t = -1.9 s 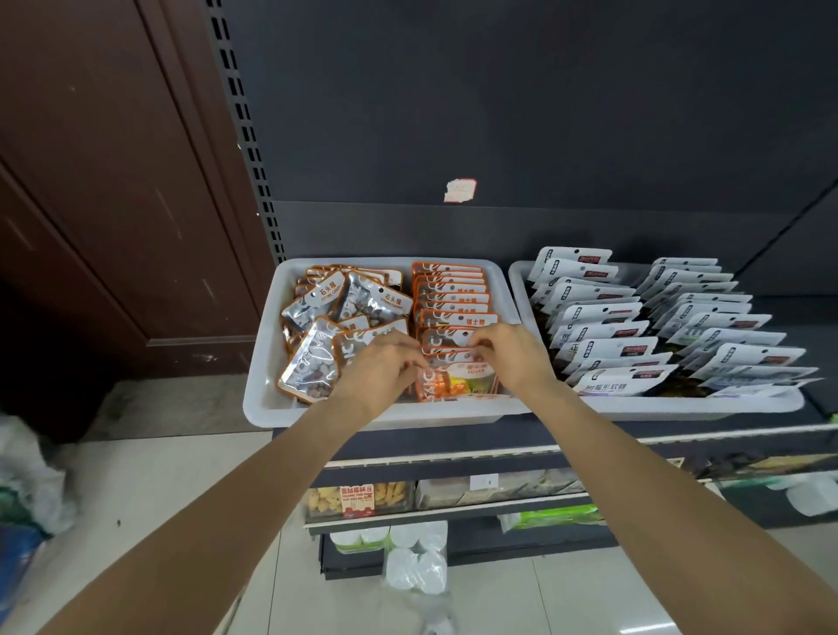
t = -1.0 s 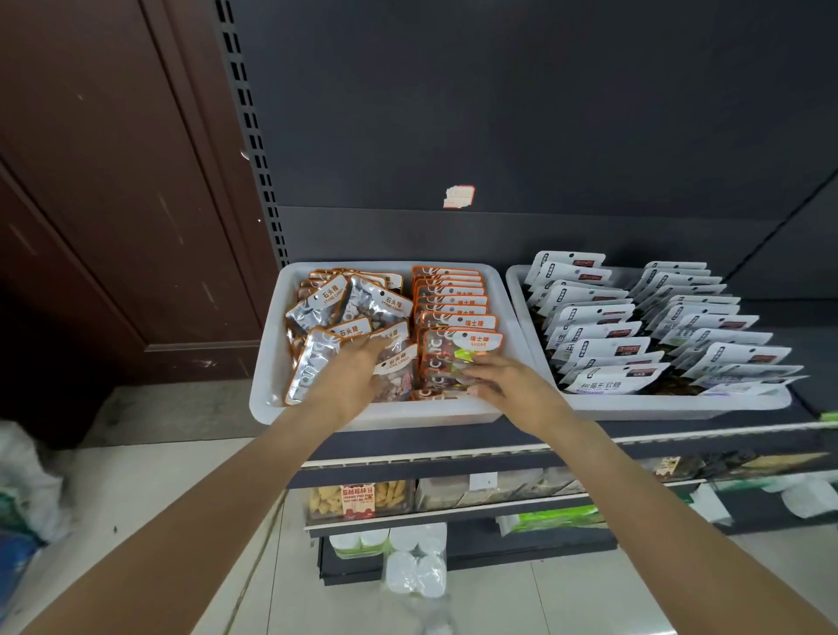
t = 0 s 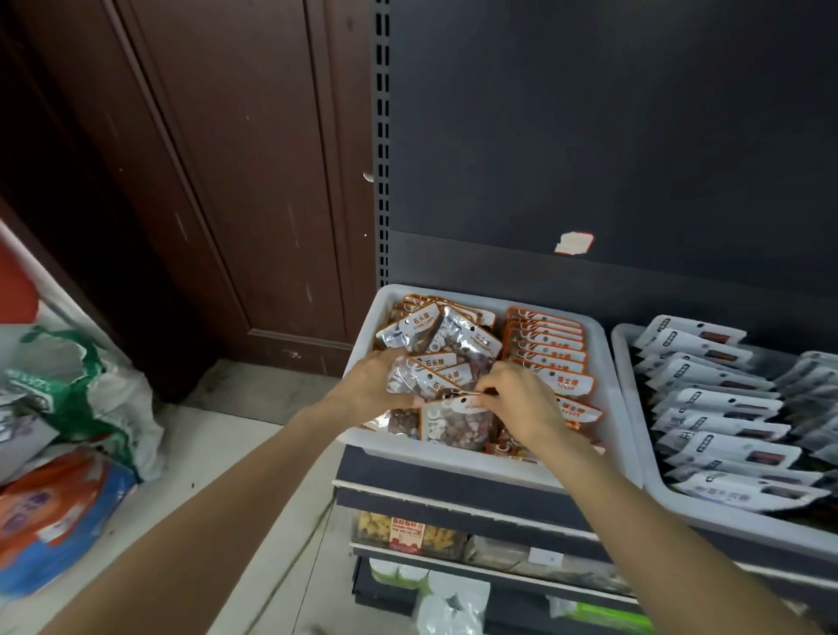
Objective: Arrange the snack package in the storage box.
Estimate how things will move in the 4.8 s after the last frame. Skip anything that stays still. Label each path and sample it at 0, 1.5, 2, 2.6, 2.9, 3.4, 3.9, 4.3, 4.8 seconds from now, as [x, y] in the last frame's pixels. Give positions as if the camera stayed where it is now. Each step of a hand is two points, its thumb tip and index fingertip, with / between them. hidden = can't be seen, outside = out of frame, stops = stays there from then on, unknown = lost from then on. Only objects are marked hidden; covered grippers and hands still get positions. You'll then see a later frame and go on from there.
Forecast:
silver stone candy packet: [463, 339] [463, 339] [463, 339] [454, 340] [448, 340] [485, 323] [437, 345] [431, 362] [409, 368]
silver stone candy packet: [409, 329] [409, 329] [409, 329] [408, 335] [411, 333] [412, 362] [419, 377] [418, 378] [411, 382]
silver stone candy packet: [441, 382] [440, 404] [417, 408] stops
silver stone candy packet: [456, 422] [435, 434] stops
left hand: [420, 396]/[413, 351] [418, 407]/[408, 348] [410, 416]/[412, 376] [411, 357]/[403, 318] [416, 364]/[403, 318] [389, 363]/[407, 363] [399, 383]/[426, 383] [411, 353]/[423, 328] [362, 344]/[381, 351]
right hand: [472, 393]/[470, 384] [445, 373]/[439, 359] [448, 391]/[439, 376] [457, 358]/[464, 324] [449, 360]/[465, 322] [514, 297]/[510, 292] [450, 324]/[438, 320] [440, 339]/[429, 333] [450, 365]/[440, 330]

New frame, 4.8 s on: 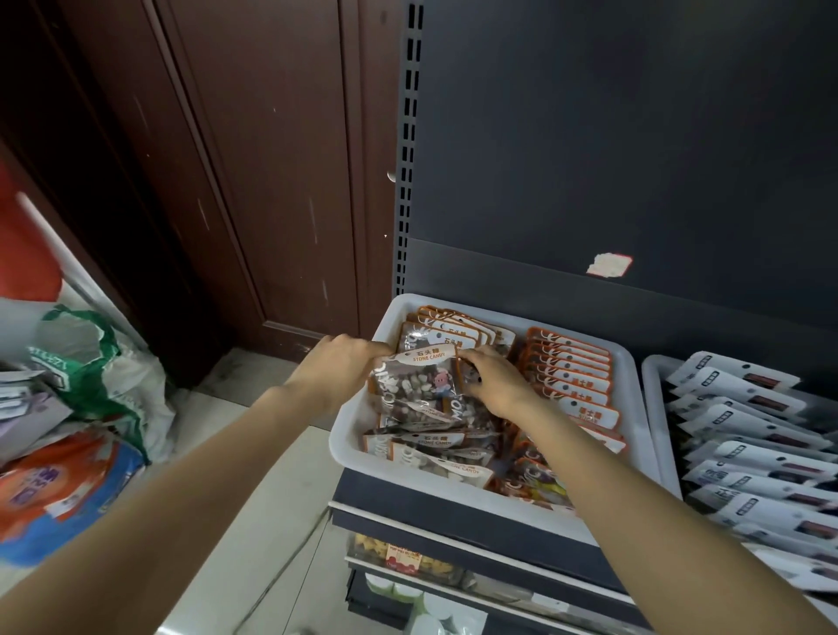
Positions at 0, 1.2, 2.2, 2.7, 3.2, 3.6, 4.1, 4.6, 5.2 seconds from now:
silver stone candy packet: [419, 386] [434, 384] [420, 393] [417, 402] [436, 402] [439, 402] [432, 404] stops
left hand: [370, 358]/[390, 367] [420, 380]/[429, 356] [383, 375]/[415, 364] [377, 381]/[412, 375] [421, 377]/[440, 343] [434, 401]/[438, 340] [430, 357]/[413, 309] [393, 352]/[382, 312] [399, 381]/[403, 341]
right hand: [463, 386]/[455, 346] [436, 362]/[430, 353] [451, 367]/[456, 348] [461, 337]/[458, 322] [484, 331]/[476, 320] [462, 332]/[460, 327] [462, 338]/[469, 321] [481, 344]/[491, 336] [481, 379]/[488, 365]

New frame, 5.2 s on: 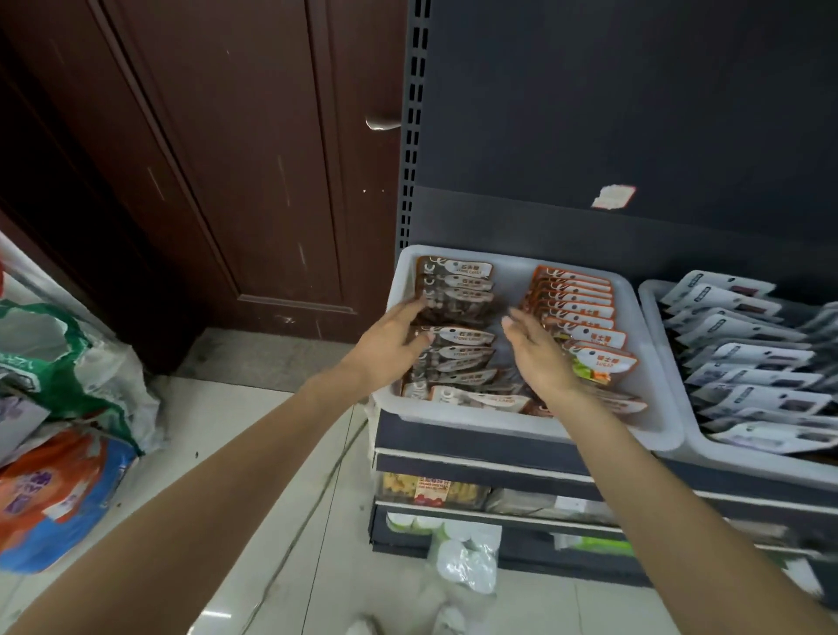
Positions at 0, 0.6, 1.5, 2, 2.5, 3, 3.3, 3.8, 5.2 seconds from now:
silver stone candy packet: [452, 356] [454, 346] [452, 339] [455, 336] [459, 341] [451, 340] [451, 340] [451, 340] [456, 330]
silver stone candy packet: [446, 369] [452, 360] [447, 357] [447, 364] [456, 361] [449, 356] [453, 356] [467, 360] [451, 342]
silver stone candy packet: [449, 380] [449, 380] [449, 380] [449, 380] [449, 380] [452, 377] [455, 378] [458, 379] [456, 364]
silver stone candy packet: [479, 398] [479, 398] [479, 398] [479, 398] [479, 398] [468, 395] [463, 397] stops
left hand: [432, 328]/[427, 291] [404, 330]/[435, 310] [429, 309]/[444, 287] [401, 336]/[434, 336] [412, 347]/[437, 344] [416, 353]/[431, 343] [419, 375]/[429, 360] [423, 362]/[425, 361] [427, 309]/[443, 275]
right hand: [509, 317]/[509, 305] [505, 349]/[509, 334] [518, 357]/[504, 340] [484, 353]/[481, 348] [517, 385]/[510, 372] [487, 382]/[481, 376] [493, 397]/[490, 365] [489, 390]/[494, 391] [485, 317]/[491, 312]

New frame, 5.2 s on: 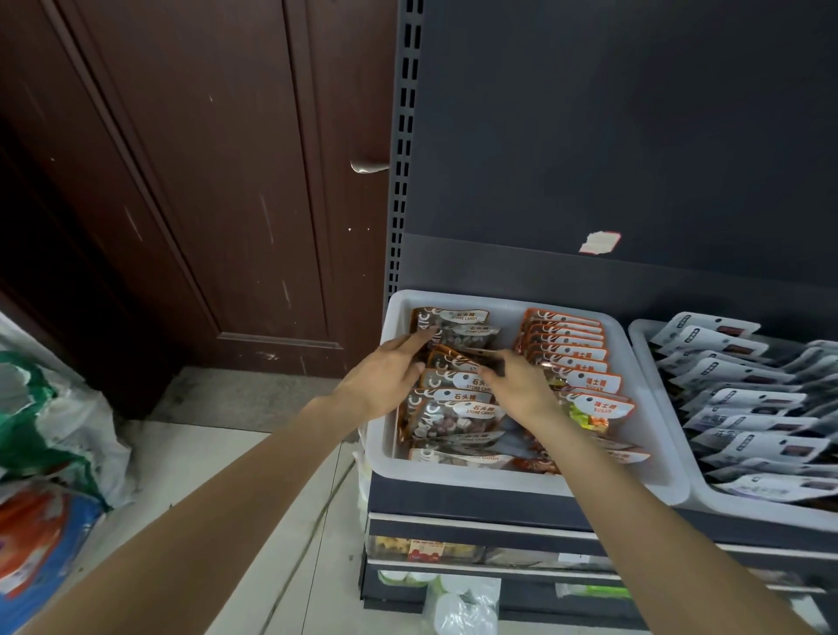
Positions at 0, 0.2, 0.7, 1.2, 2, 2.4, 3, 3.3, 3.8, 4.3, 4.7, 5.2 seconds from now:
silver stone candy packet: [452, 384] [447, 381] [454, 375] [454, 375] [454, 375] [454, 375] [454, 375] [441, 370] [435, 367] [447, 366] [452, 363] [440, 367]
left hand: [420, 360]/[434, 323] [422, 358]/[433, 328] [421, 354]/[437, 319] [420, 369]/[440, 361] [428, 344]/[444, 306] [443, 350]/[443, 308] [419, 336]/[423, 295] [404, 348]/[397, 289] [422, 313]/[404, 317] [434, 347]/[451, 312] [443, 347]/[446, 306] [407, 376]/[401, 332]
right hand: [479, 365]/[484, 358] [459, 371]/[473, 344] [495, 346]/[486, 340] [472, 373]/[473, 339] [491, 334]/[479, 319] [479, 334]/[473, 301] [466, 326]/[462, 315] [465, 335]/[467, 325] [469, 326]/[495, 318] [478, 325]/[500, 316] [464, 347]/[486, 328] [471, 374]/[479, 363]

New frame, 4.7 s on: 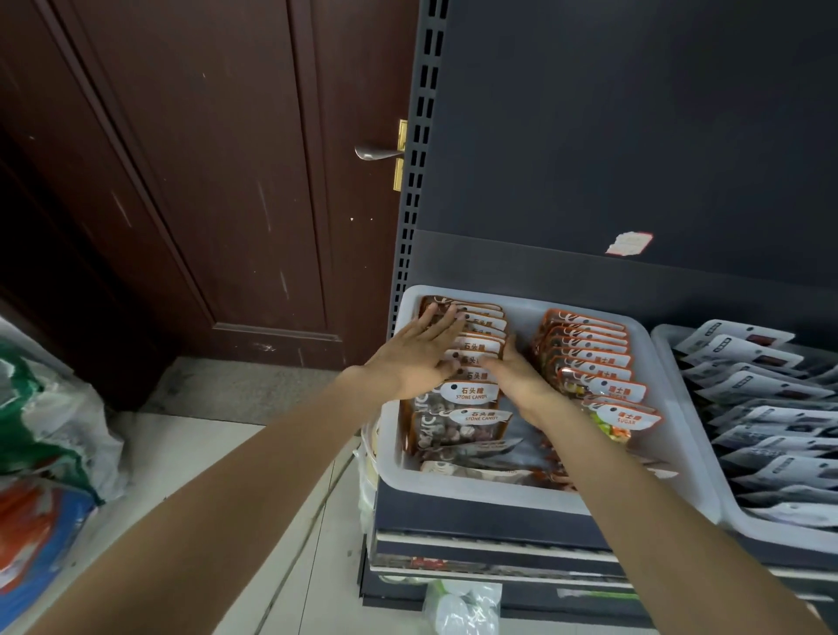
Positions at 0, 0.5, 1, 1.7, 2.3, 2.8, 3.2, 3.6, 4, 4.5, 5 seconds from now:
silver stone candy packet: [469, 374] [457, 381] [461, 398] [479, 386] [477, 387] [472, 391] [462, 385] stops
silver stone candy packet: [458, 394] [455, 401] [461, 421] [475, 403] [473, 403] [469, 405] [459, 403] stops
silver stone candy packet: [461, 424] [454, 426] [460, 449] [471, 424] [467, 426] [468, 430] [460, 429] stops
left hand: [457, 354]/[460, 309] [419, 386]/[412, 338] [427, 363]/[421, 323] [465, 388]/[446, 334] [443, 398]/[445, 349] [447, 400]/[439, 340] [430, 329]/[410, 299] [434, 361]/[444, 332] [424, 343]/[446, 340] [431, 341]/[444, 342] [438, 326]/[447, 330]
right hand: [478, 353]/[500, 332] [488, 385]/[494, 371] [496, 374]/[513, 336] [496, 380]/[517, 341] [479, 410]/[510, 356] [496, 396]/[525, 361] [474, 324]/[493, 311] [477, 348]/[502, 312] [494, 373]/[513, 347] [495, 383]/[494, 354] [502, 359]/[500, 367]

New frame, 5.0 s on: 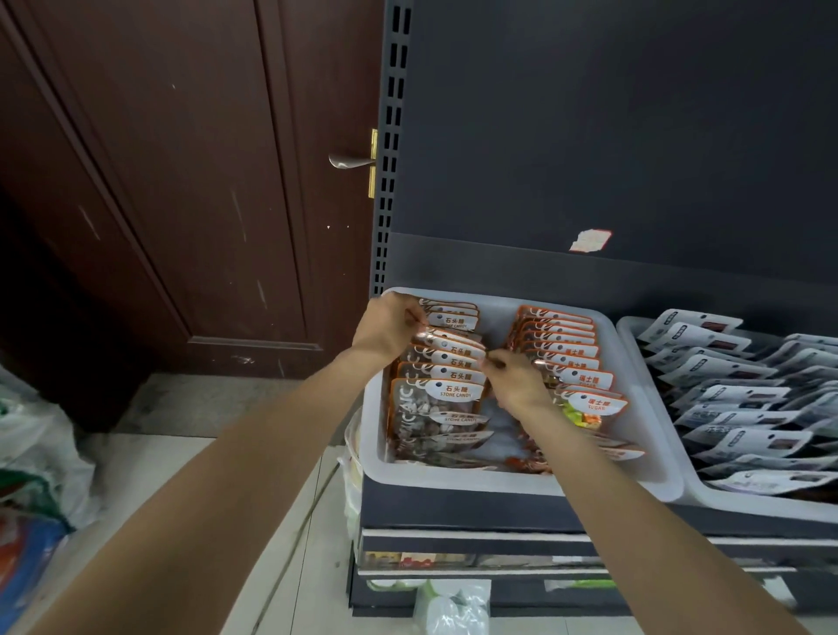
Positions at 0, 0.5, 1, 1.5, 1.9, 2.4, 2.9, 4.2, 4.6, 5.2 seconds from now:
silver stone candy packet: [443, 376] [443, 376] [443, 376] [443, 376] [443, 376] [450, 385] [449, 386] [451, 353] [455, 353] [468, 358]
silver stone candy packet: [439, 394] [439, 394] [439, 394] [439, 394] [440, 394] [448, 407] [450, 402] [449, 377] [451, 379] [457, 383]
left hand: [416, 325]/[424, 328] [405, 318]/[426, 312] [422, 317]/[437, 311] [423, 318]/[430, 291] [424, 332]/[424, 304] [428, 416]/[421, 358] [438, 399]/[434, 359] [437, 391]/[429, 324] [436, 390]/[434, 318] [449, 376]/[451, 319]
right hand: [478, 353]/[476, 361] [476, 362]/[480, 345] [488, 375]/[476, 369] [461, 329]/[466, 316] [464, 335]/[478, 314] [459, 424]/[483, 369] [467, 386]/[463, 357] [464, 342]/[472, 305] [462, 357]/[463, 324] [498, 352]/[474, 324]

